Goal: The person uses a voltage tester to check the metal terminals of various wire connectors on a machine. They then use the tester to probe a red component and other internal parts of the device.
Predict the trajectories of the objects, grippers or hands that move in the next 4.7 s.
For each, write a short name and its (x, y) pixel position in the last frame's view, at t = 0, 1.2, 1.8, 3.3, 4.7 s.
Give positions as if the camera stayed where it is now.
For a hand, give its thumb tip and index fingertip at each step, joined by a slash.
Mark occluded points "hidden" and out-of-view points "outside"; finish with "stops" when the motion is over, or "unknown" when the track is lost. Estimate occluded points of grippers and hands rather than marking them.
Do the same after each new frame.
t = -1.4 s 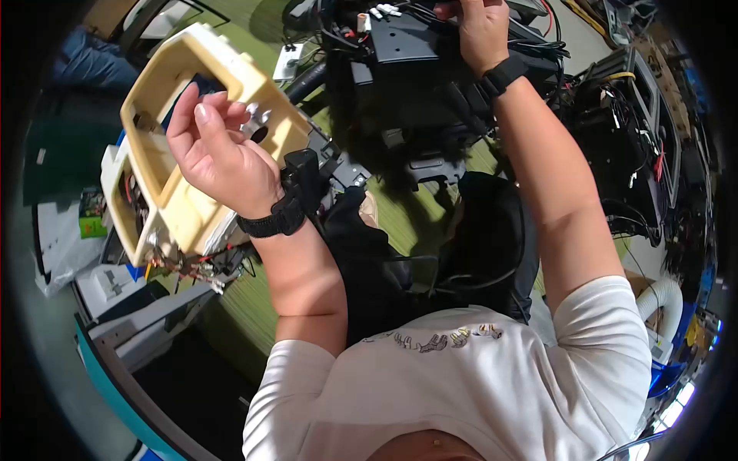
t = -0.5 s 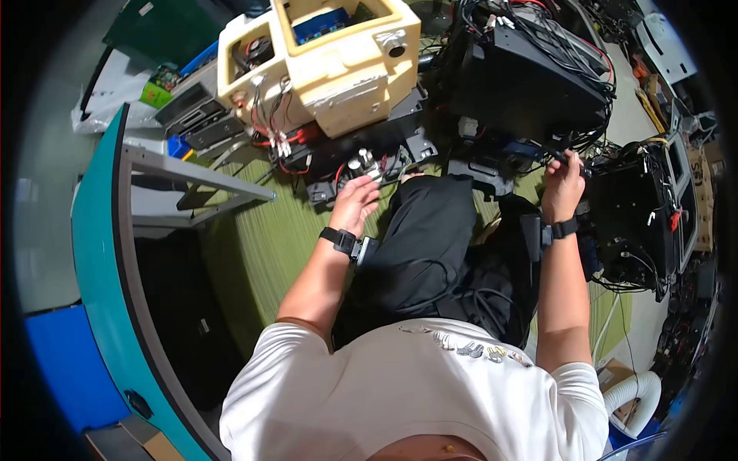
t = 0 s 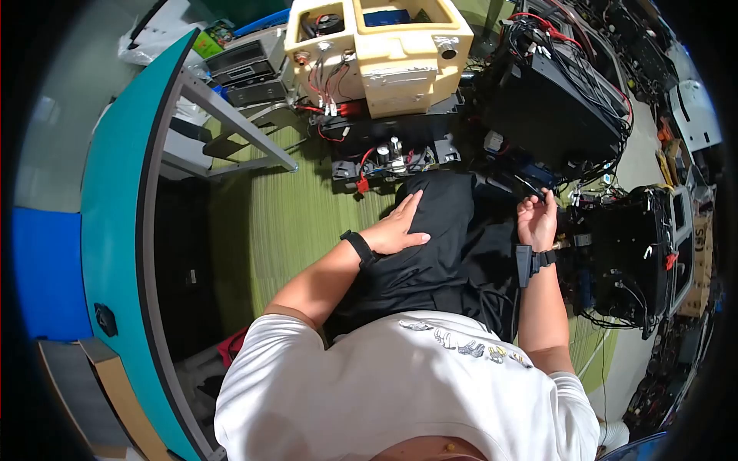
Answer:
black pen-style voltage tester: (532, 189) (414, 131) (409, 109) (386, 104) (386, 102)
left hand: (426, 238)/(418, 191) (322, 70)/(325, 64) (317, 91)/(321, 92) (339, 97)/(345, 100) (347, 91)/(351, 104)
right hand: (551, 192)/(543, 190) (431, 123)/(420, 125) (429, 101)/(419, 101) (384, 100)/(385, 101) (381, 101)/(386, 98)

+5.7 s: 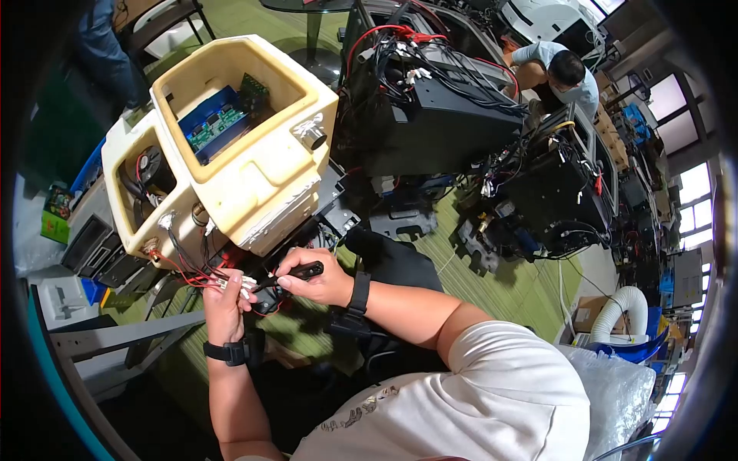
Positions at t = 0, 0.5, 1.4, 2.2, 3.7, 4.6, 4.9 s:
left hand: (235, 271)/(240, 275) (239, 278)/(240, 272) (232, 274)/(240, 272) (230, 270)/(242, 270) (234, 272)/(245, 268) (216, 277)/(236, 261) (197, 278)/(207, 279)
right hand: (283, 280)/(283, 274) (282, 278)/(283, 272) (284, 275)/(284, 265) (289, 266)/(285, 260) (286, 271)/(283, 266) (290, 266)/(287, 260) (290, 262)/(286, 256)

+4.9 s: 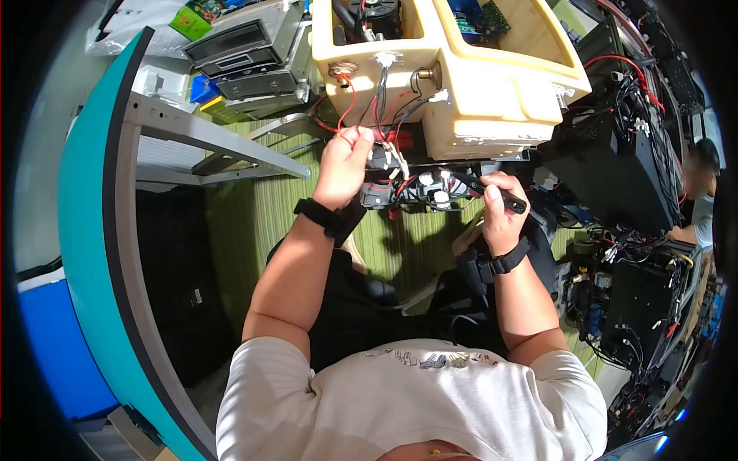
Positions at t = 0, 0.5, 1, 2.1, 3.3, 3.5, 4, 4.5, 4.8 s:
black pen-style voltage tester: (490, 191) (484, 191) (486, 193) (485, 194) (469, 220) (468, 221) (471, 214) (467, 215) (463, 216)
bundle of red and black wires with white connectors: (378, 141) (369, 136) (385, 150) (403, 142) (400, 138) (400, 137) (400, 138) stops
left hand: (369, 133)/(376, 141) (369, 129)/(368, 129) (391, 149)/(394, 157) (420, 141)/(424, 159) (418, 139)/(426, 150) (417, 140)/(421, 149) (395, 127)/(429, 138) (397, 146)/(424, 142) (407, 152)/(430, 148)
right hand: (487, 187)/(484, 179) (481, 185)/(478, 180) (483, 190)/(480, 182) (479, 193)/(481, 183) (456, 224)/(462, 214) (456, 220)/(460, 211) (460, 216)/(464, 205) (457, 219)/(461, 203) (454, 221)/(456, 205)

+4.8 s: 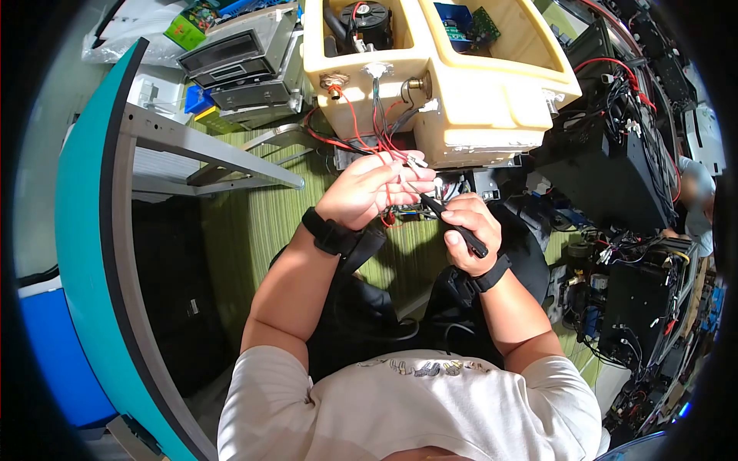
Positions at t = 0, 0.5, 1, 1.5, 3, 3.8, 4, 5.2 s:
black pen-style voltage tester: (454, 225) (450, 224) (490, 195) (503, 180) (511, 186) (498, 184) (497, 184) (481, 229)
bundle of red and black wires with white connectors: (391, 153) (391, 153) (384, 156) (362, 152) (376, 156) (376, 151) (376, 151) (389, 162)
left hand: (398, 162)/(420, 158) (397, 161)/(420, 157) (388, 154)/(416, 158) (333, 130)/(363, 147) (378, 161)/(393, 166) (374, 139)/(381, 134) (374, 140)/(385, 137) (409, 165)/(411, 169)
right hand: (445, 230)/(447, 214) (441, 230)/(444, 215) (497, 194)/(487, 184) (525, 177)/(511, 175) (532, 180)/(518, 179) (522, 178)/(507, 178) (521, 179)/(505, 179) (477, 236)/(475, 221)

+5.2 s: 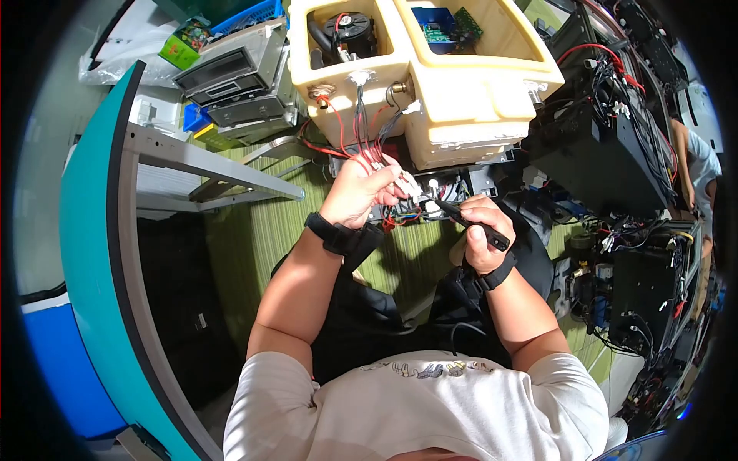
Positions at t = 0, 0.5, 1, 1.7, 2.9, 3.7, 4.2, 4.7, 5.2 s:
black pen-style voltage tester: (472, 221) (470, 213) (468, 213) (459, 210) (447, 216) (447, 214) (453, 219) (445, 222) (426, 218)
left hand: (397, 166)/(400, 170) (398, 157)/(403, 163) (395, 156)/(401, 161) (397, 156)/(404, 160) (383, 160)/(402, 160) (386, 157)/(412, 156) (383, 154)/(417, 151) (382, 154)/(413, 150) (377, 152)/(409, 149)
right hand: (468, 228)/(465, 214) (463, 218)/(464, 204) (461, 216)/(463, 202) (454, 215)/(455, 202) (439, 218)/(439, 206) (439, 218)/(440, 204) (447, 225)/(447, 210) (438, 225)/(437, 211) (416, 223)/(416, 211)

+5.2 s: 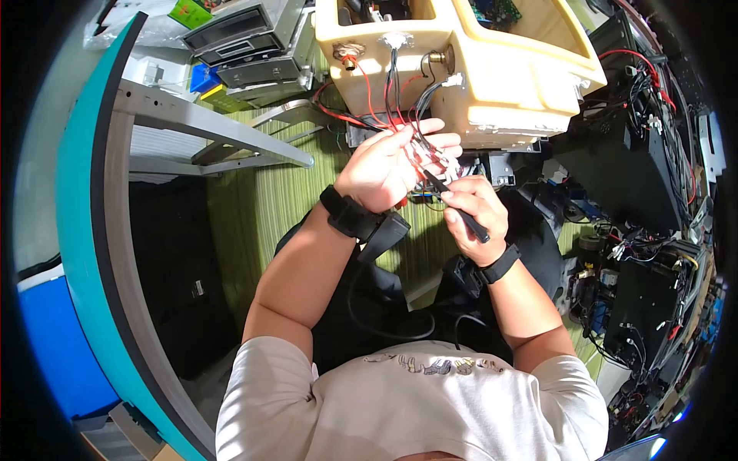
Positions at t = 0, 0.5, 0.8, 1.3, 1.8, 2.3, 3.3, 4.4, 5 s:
black pen-style voltage tester: (457, 205) (466, 209) (486, 203) (498, 198) (497, 197) (497, 194) (493, 196) (481, 200) (471, 205)
bundle of red and black wires with white connectors: (411, 138) (411, 135) (410, 136) (400, 142) (381, 130) (389, 138) (393, 136) stops
left hand: (408, 125)/(443, 126) (399, 115)/(443, 121) (397, 122)/(432, 124) (414, 155)/(428, 143) (366, 117)/(376, 115) (370, 135)/(389, 126) (405, 135)/(403, 149) (406, 135)/(409, 152) (408, 133)/(411, 152)
right hand: (444, 209)/(448, 197) (453, 212)/(458, 198) (474, 209)/(482, 192) (495, 200)/(495, 184) (492, 198)/(493, 182) (492, 195)/(493, 180) (488, 201)/(488, 181) (473, 206)/(477, 187) (459, 213)/(463, 192)

